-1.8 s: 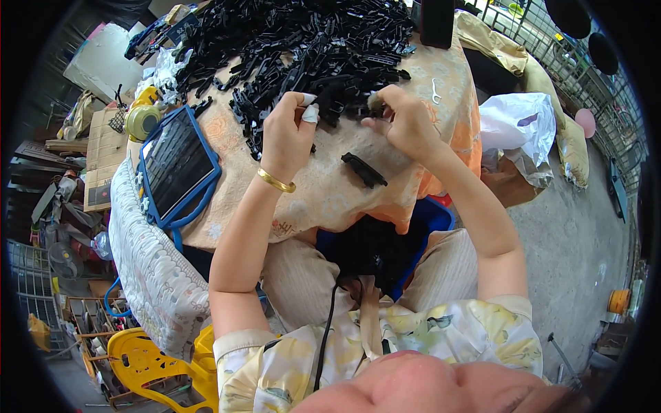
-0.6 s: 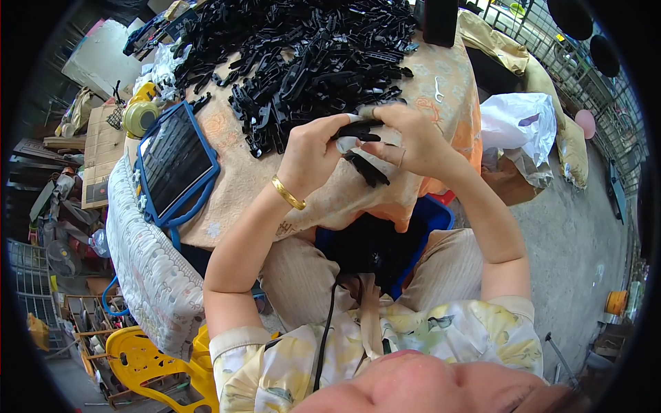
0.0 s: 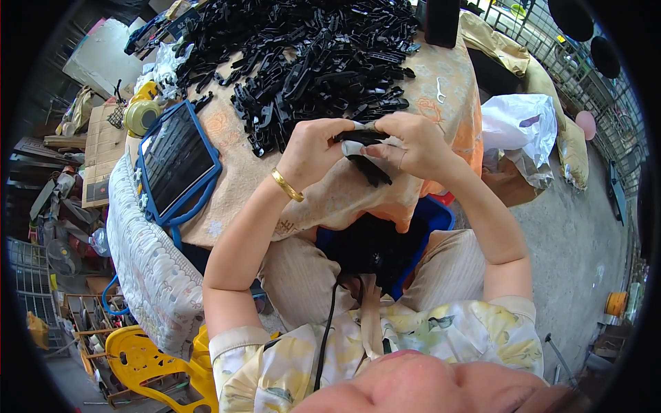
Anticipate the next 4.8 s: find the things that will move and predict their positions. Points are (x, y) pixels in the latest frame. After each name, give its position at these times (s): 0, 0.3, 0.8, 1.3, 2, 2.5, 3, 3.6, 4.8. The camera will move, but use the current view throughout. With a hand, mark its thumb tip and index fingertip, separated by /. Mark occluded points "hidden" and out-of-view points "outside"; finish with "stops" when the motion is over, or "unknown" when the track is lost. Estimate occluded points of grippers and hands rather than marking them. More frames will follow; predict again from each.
black plastic clip: (360, 136) (354, 162) (358, 172) stops
black plastic clip: hidden hidden (326, 79) (368, 109) (368, 121) (373, 127) (367, 161) stops
black plastic clip: hidden hidden hidden hidden hidden hidden hidden (343, 83) (364, 118)
left hand: (354, 151)/(356, 127) (318, 92)/(306, 74) (309, 88)/(311, 75) (354, 108)/(365, 106) (357, 134)/(363, 113) (364, 137)/(365, 117) (307, 83)/(292, 67) (324, 98)/(331, 84) (361, 131)/(362, 112)
right hand: (373, 150)/(377, 135) (370, 169)/(372, 150) (374, 121)/(369, 105) (377, 115)/(377, 96) (377, 138)/(380, 106) (382, 138)/(388, 128) (373, 156)/(368, 132) (381, 114)/(373, 99) (377, 137)/(374, 112)

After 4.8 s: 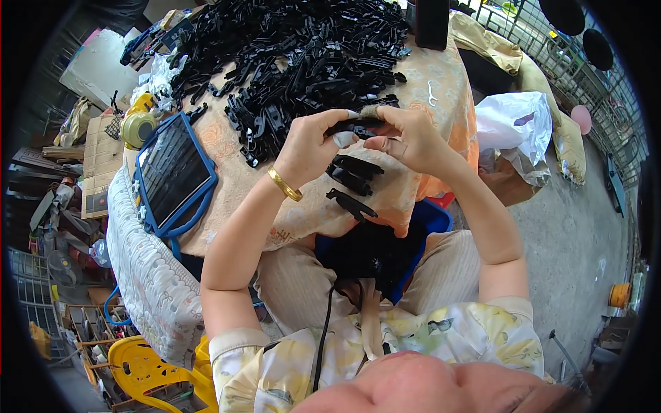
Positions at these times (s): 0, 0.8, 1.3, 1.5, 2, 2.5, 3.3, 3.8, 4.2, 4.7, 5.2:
black plastic clip: (354, 126) (363, 127) (358, 130) (360, 136) (361, 155) stops
black plastic clip: hidden hidden hidden hidden hidden hidden (351, 113) (356, 122) (364, 125) (367, 131) (358, 167)
left hand: (352, 138)/(354, 119) (349, 139)/(355, 119) (353, 141)/(355, 123) (358, 145)/(356, 126) (291, 93)/(288, 81) (292, 97)/(293, 82) (353, 126)/(352, 108) (349, 134)/(354, 110) (352, 136)/(357, 114) (345, 125)/(344, 101) (315, 95)/(315, 75)
right hand: (369, 144)/(365, 119) (369, 141)/(374, 122) (369, 142)/(373, 130) (370, 148)/(373, 136) (371, 128)/(376, 118) (376, 117)/(374, 96) (368, 129)/(366, 111) (367, 140)/(367, 112) (370, 136)/(370, 121) (370, 146)/(370, 128) (380, 127)/(380, 112)

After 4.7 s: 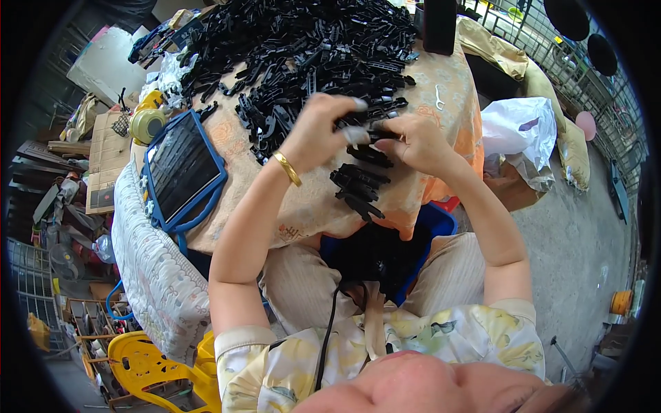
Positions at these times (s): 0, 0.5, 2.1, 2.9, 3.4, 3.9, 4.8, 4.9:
black plastic clip: (374, 132) (365, 181) stops
black plastic clip: hidden hidden (371, 128) (368, 139) (367, 167) stops
left hand: (352, 126)/(351, 102) (323, 97)/(323, 77) (359, 139)/(364, 117) (366, 158)/(369, 136) (336, 99)/(332, 89) (334, 89)/(331, 84) (372, 130)/(369, 111) (370, 133)/(370, 113)
right hand: (377, 147)/(376, 129) (386, 128)/(386, 114) (376, 150)/(377, 122) (388, 139)/(378, 123) (379, 151)/(377, 136) (384, 122)/(381, 112) (382, 127)/(390, 110) (382, 136)/(386, 111)

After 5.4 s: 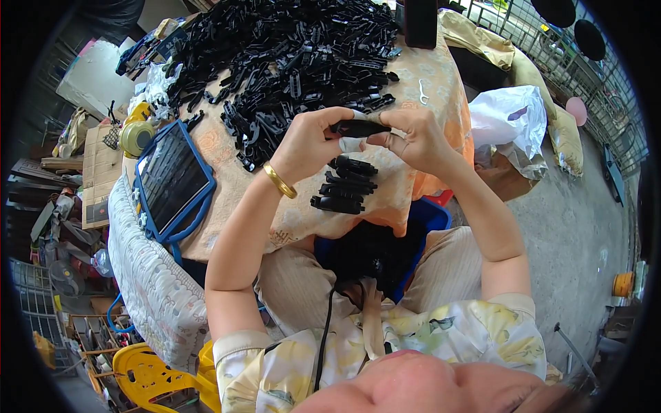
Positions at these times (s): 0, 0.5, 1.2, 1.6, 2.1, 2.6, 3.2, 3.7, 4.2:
black plastic clip: (359, 128) (349, 161) (350, 168) (350, 168) (350, 168) (350, 168) (350, 168) (350, 168) hidden
black plastic clip: hidden hidden (321, 103) (347, 118) (346, 117) (357, 123) (358, 128) (354, 133) hidden
left hand: (357, 142)/(357, 120) (272, 123)/(278, 105) (299, 111)/(303, 99) (355, 149)/(350, 109) (348, 128)/(345, 103) (349, 136)/(348, 109) (347, 138)/(346, 117) (344, 150)/(345, 114) (281, 154)/(303, 140)
right hand: (372, 142)/(372, 122) (361, 165)/(357, 148) (370, 116)/(363, 99) (359, 123)/(357, 111) (359, 131)/(368, 117) (363, 145)/(367, 114) (365, 143)/(367, 121) (364, 146)/(364, 129) (363, 172)/(362, 165)

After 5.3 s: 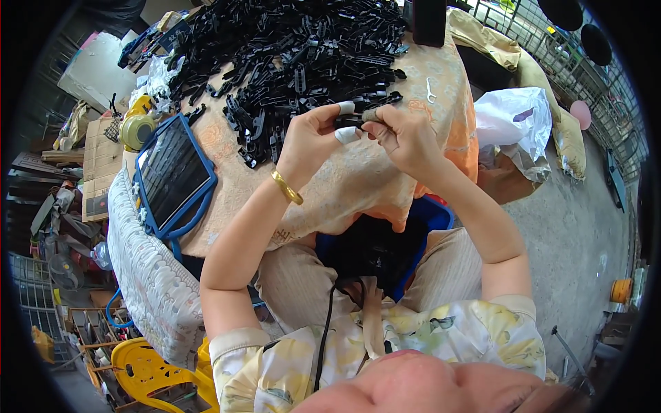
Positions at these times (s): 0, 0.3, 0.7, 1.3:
black plastic clip: (352, 121) (351, 113) (360, 128) (354, 136)
left hand: (353, 130)/(351, 104) (346, 124)/(344, 98) (346, 138)/(352, 114) (351, 145)/(348, 123)
right hand: (368, 125)/(370, 121) (358, 144)/(374, 94) (371, 144)/(373, 120) (368, 151)/(365, 135)

